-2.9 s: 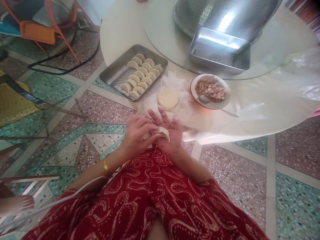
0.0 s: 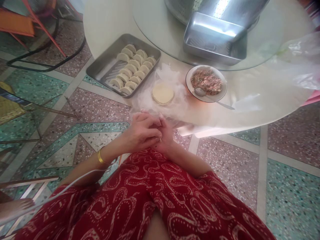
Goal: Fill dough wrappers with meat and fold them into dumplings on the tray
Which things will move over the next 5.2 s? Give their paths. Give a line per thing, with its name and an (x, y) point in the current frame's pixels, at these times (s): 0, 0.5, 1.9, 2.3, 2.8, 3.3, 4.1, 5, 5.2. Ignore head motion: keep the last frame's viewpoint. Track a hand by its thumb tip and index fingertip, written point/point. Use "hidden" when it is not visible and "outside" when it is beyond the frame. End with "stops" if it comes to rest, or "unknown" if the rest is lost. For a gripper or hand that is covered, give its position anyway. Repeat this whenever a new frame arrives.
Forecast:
left hand: (160, 137)/(159, 140) (160, 138)/(161, 140) (152, 132)/(150, 129) (154, 129)/(152, 130) (154, 131)/(153, 131) (156, 133)/(156, 131) (152, 131)/(150, 130) (150, 132)/(149, 132) (149, 132)/(149, 132)
right hand: (158, 114)/(146, 112) (159, 115)/(146, 112) (168, 111)/(155, 106) (169, 112)/(155, 106) (168, 111)/(155, 106) (166, 112)/(153, 107) (170, 111)/(155, 106) stops

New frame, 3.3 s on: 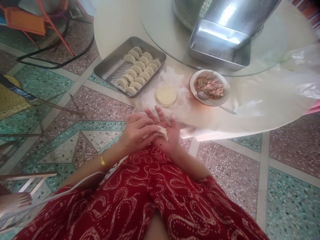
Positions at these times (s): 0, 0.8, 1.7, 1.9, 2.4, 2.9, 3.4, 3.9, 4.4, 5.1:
left hand: (159, 133)/(159, 131) (154, 131)/(153, 130) (152, 131)/(151, 131) (151, 132)/(151, 132) (152, 132)/(151, 133) (150, 131)/(150, 131) (150, 131)/(150, 132) (152, 132)/(150, 133) (155, 134)/(154, 125) (156, 135)/(164, 129)

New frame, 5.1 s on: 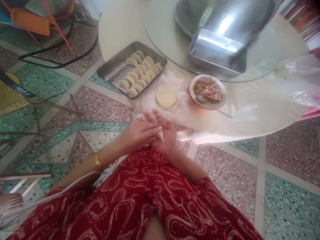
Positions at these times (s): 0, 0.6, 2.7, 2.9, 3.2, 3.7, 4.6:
crescent-shaped dumpling: (159, 135) hidden (128, 66) stops
left hand: (155, 136)/(164, 130) (152, 131)/(161, 129) (125, 66)/(128, 65) (125, 66)/(127, 66) (125, 66)/(127, 65) (109, 57)/(113, 57) (163, 103)/(165, 100)

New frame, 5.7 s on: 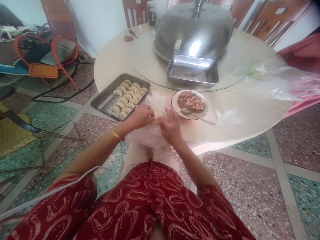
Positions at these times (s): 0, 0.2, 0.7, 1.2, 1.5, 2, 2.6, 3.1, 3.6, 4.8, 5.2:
round dough wrapper: (157, 114) (155, 111) (150, 106) (136, 128) (147, 147) (148, 150) (137, 140) (137, 141) (137, 148) (148, 147) (154, 142)
left hand: (153, 118)/(152, 120) (152, 116)/(150, 118) (138, 104)/(151, 110) (128, 114)/(149, 113) (137, 126)/(157, 129) (141, 128)/(159, 134) (125, 123)/(149, 123) (125, 124)/(141, 126) (128, 125)/(148, 127) (145, 135)/(154, 131) (149, 132)/(159, 128)
right hand: (161, 123)/(157, 120) (154, 118)/(154, 118) (149, 96)/(148, 98) (138, 141)/(136, 138) (147, 133)/(146, 132) (146, 140)/(146, 141) (143, 150)/(143, 148) (150, 148)/(144, 150) (145, 153)/(142, 150) (149, 135)/(148, 134) (209, 129)/(206, 128)

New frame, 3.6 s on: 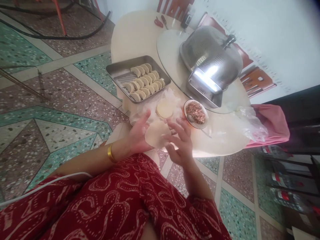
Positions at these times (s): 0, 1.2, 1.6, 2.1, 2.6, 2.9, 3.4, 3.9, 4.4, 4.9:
round dough wrapper: (158, 134) (159, 136) (166, 134) (170, 136) (172, 136) (172, 135) (171, 135) (171, 135) (174, 136) (182, 129)
metal spoon: (201, 129) (201, 129) (201, 129) (204, 125) (207, 125) (209, 125) (210, 124) (208, 124) (209, 125) (203, 127)
left hand: (152, 109)/(173, 119) (158, 125)/(167, 124) (164, 123)/(174, 123) (171, 125)/(177, 126) (173, 125)/(179, 126) (174, 125)/(180, 126) (172, 125)/(178, 126) (173, 125)/(178, 127) (176, 126)/(180, 128) (182, 117)/(189, 120)
right hand: (164, 140)/(161, 137) (165, 125)/(163, 125) (209, 139)/(205, 138) (211, 129)/(206, 128) (212, 133)/(209, 129) (214, 132)/(209, 128) (215, 131)/(210, 129) (214, 130)/(210, 128) (218, 132)/(213, 130) (220, 130)/(211, 130)

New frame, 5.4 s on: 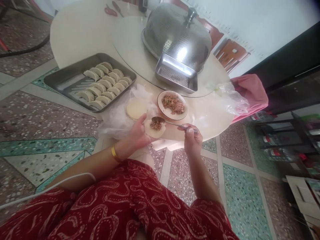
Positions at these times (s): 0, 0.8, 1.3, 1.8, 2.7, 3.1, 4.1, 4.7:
round dough wrapper: (155, 127) (149, 133) (147, 133) (148, 132) (148, 135) (149, 136) (153, 127) (147, 126)
metal spoon: (173, 124) (167, 133) (166, 138) (167, 135) (169, 143) (186, 116) (174, 133) (164, 140)
left hand: (147, 115)/(160, 117) (142, 117)/(158, 119) (140, 118)/(156, 121) (139, 116)/(155, 120) (143, 118)/(159, 127) (146, 121)/(160, 128) (147, 113)/(161, 117) (138, 112)/(155, 113)
right hand: (189, 128)/(184, 127) (187, 148)/(180, 143) (182, 148)/(176, 145) (187, 144)/(181, 141) (194, 152)/(189, 150) (193, 122)/(189, 120) (185, 142)/(179, 140) (173, 153)/(167, 156)

